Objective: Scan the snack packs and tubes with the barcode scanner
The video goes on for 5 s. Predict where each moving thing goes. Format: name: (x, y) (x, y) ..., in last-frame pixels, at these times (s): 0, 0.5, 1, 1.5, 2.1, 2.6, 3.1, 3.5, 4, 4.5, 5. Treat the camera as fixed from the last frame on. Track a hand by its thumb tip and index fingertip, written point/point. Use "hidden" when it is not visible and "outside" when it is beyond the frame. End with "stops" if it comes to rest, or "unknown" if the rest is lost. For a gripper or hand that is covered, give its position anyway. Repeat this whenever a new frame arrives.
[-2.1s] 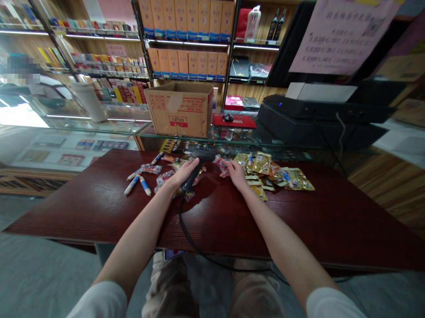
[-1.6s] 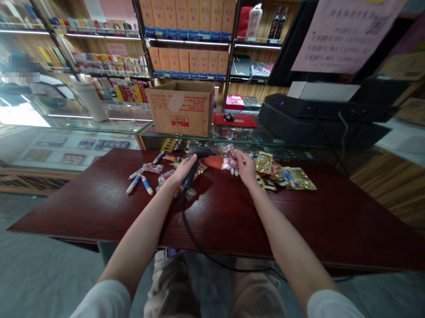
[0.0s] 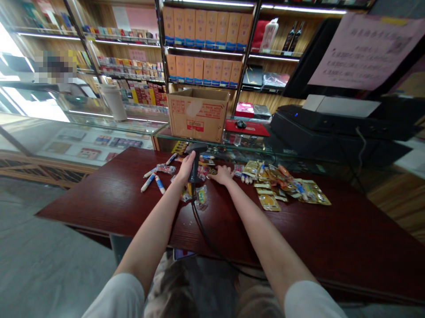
black barcode scanner: (195, 163) (205, 166) (212, 167) (212, 168) (195, 166) (191, 162) (203, 168) (224, 171) (201, 171) (189, 163) (190, 162)
gold foil snack pack: (212, 173) (229, 171) (238, 162) (244, 157) (269, 169) (271, 169) (271, 169) (271, 169) hidden hidden hidden
gold and orange foil snack pack: (212, 169) (212, 169) (212, 169) (212, 169) (212, 169) (208, 168) (229, 166) (245, 171) (277, 164) (272, 166) (268, 168)
left hand: (195, 148)/(204, 158) (209, 154)/(213, 165) (218, 161)/(218, 173) (216, 160)/(220, 172) (196, 150)/(203, 159) (192, 149)/(201, 156) (207, 153)/(216, 165) (227, 168)/(227, 180) (206, 155)/(212, 167) (193, 152)/(197, 159) (194, 153)/(196, 161)
right hand: (208, 176)/(216, 169) (234, 177)/(235, 171) (240, 169)/(244, 165) (248, 165)/(254, 161) (271, 175)/(269, 173) (210, 170)/(217, 170) (234, 167)/(236, 166) (241, 177)/(244, 171) (277, 169)/(275, 168) (251, 169)/(249, 166) (210, 161)/(211, 158)

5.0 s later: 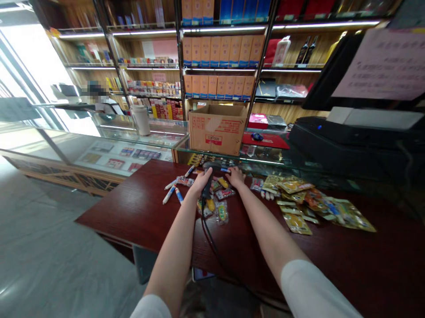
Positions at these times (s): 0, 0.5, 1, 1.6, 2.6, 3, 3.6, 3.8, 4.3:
black barcode scanner: (209, 176) (214, 176) (234, 187) (240, 190) hidden hidden (217, 180) (225, 183) (228, 185)
blue and white snack tube: (226, 170) (236, 176) (262, 188) (265, 190) hidden hidden hidden (279, 221) (279, 221)
clear green-label snack pack: hidden hidden hidden hidden (220, 207) (227, 189) (255, 179) (259, 178) (253, 180)
yellow corn snack pack: hidden hidden hidden hidden (210, 203) (217, 189) (229, 192) stops
blue and white snack tube: (169, 194) (169, 194) (169, 194) (169, 194) hidden hidden (194, 187) stops
left hand: (213, 166)/(215, 174) (219, 167)/(222, 175) (242, 180)/(243, 193) (248, 184)/(244, 198) unknown
right hand: (227, 174)/(228, 171) (238, 176)/(241, 175) (259, 190)/(263, 191) (260, 191)/(262, 191) (214, 217)/(215, 187) (221, 196)/(223, 181) (247, 183)/(252, 172) (250, 182)/(261, 170) (247, 186)/(251, 176)

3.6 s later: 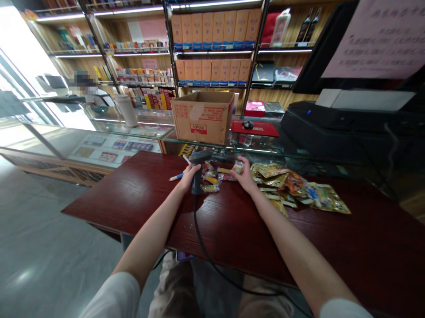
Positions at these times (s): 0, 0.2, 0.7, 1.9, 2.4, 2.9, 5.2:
black barcode scanner: (198, 169) (204, 171) (209, 174) (201, 170) (200, 170) (201, 170) hidden
small yellow snack pack: (224, 170) (224, 170) (224, 170) (224, 170) (222, 170) (232, 163) (251, 172)
small red snack pack: (226, 178) (226, 178) (226, 178) (226, 178) (226, 178) (226, 178) (227, 168)
left hand: (202, 164)/(204, 167) (209, 168)/(212, 173) (211, 166)/(218, 173) (201, 160)/(210, 170) stops
right hand: (230, 171)/(236, 160) (234, 171)/(246, 159) (229, 174)/(235, 164) (249, 173)/(250, 171) (230, 168)/(228, 164) (234, 160)/(233, 160) (229, 171)/(227, 167)

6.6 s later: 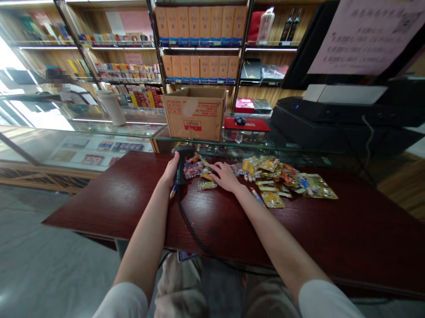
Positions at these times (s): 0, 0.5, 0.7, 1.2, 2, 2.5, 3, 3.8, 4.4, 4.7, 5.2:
black barcode scanner: (181, 164) (187, 165) (190, 166) (195, 167) (202, 170) (204, 171) (202, 169) (200, 168) (183, 165) (184, 165) (194, 165)
clear pack with yellow snack: (207, 165) (221, 163) (228, 159) (231, 160) (227, 160) (234, 163) (233, 162) (231, 161) hidden hidden hidden
yellow corn snack pack: (207, 177) (207, 177) (207, 177) (207, 177) (207, 177) (207, 177) (207, 177) (207, 177) (207, 177) (210, 176) (232, 162)
left hand: (177, 150)/(191, 160) (186, 152)/(195, 163) (190, 153)/(197, 163) (198, 156)/(202, 165) (204, 160)/(211, 167) (206, 161)/(211, 168) unknown
right hand: (212, 174)/(210, 166) (226, 158)/(226, 161) (234, 155)/(234, 159) (228, 161)/(232, 158) (227, 161)/(231, 156) (230, 161)/(234, 159) (230, 159)/(235, 158) (228, 164)/(226, 156) (223, 165)/(223, 158) (216, 177)/(216, 176) (234, 167)/(237, 164)

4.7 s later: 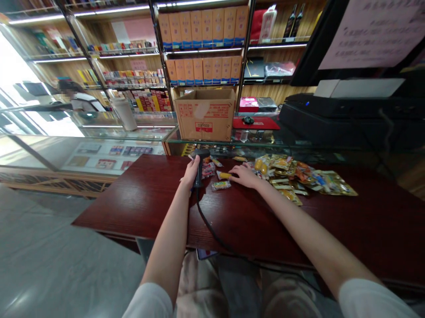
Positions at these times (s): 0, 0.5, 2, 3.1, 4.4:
black barcode scanner: (199, 166) (209, 165) (202, 166) (209, 167) (200, 166)
yellow corn snack pack: (224, 176) (245, 161) (248, 164) hidden hidden
small clear candy pack: hidden (246, 169) (246, 169) (245, 162) (238, 165)
left hand: (200, 153)/(206, 162) (210, 155)/(214, 165) (199, 155)/(207, 166) (208, 157)/(214, 164) (199, 153)/(205, 161)
right hand: (229, 177)/(229, 176) (247, 166)/(250, 164) (248, 169)/(247, 167) (247, 158)/(248, 157) (240, 170)/(235, 166)

